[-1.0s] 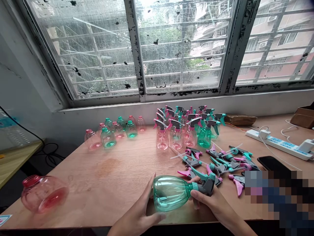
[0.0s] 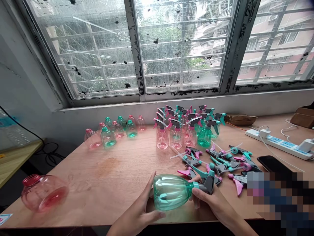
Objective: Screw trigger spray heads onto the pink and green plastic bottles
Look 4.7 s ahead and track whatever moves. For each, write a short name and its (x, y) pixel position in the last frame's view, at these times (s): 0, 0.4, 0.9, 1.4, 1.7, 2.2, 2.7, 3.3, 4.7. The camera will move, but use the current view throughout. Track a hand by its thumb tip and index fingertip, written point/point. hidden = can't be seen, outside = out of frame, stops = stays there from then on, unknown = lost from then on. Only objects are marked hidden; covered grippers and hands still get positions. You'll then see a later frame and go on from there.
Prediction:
left hand: (164, 214)/(154, 172) (163, 219)/(153, 173) (163, 217)/(154, 172) (163, 217)/(154, 172) (163, 213)/(154, 172) (163, 213)/(154, 173) (162, 214)/(154, 174) (166, 221)/(153, 170) (160, 206)/(156, 171)

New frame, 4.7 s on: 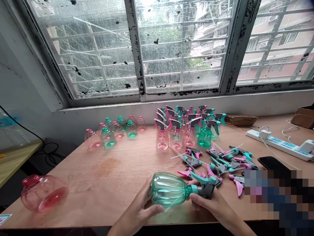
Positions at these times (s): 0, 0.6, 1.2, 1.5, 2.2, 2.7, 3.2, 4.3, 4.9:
left hand: (160, 207)/(156, 172) (163, 210)/(155, 173) (162, 210)/(154, 173) (162, 209)/(152, 171) (164, 211)/(152, 171) (163, 212)/(153, 171) (163, 211)/(154, 173) (163, 211)/(154, 173) (164, 215)/(153, 171)

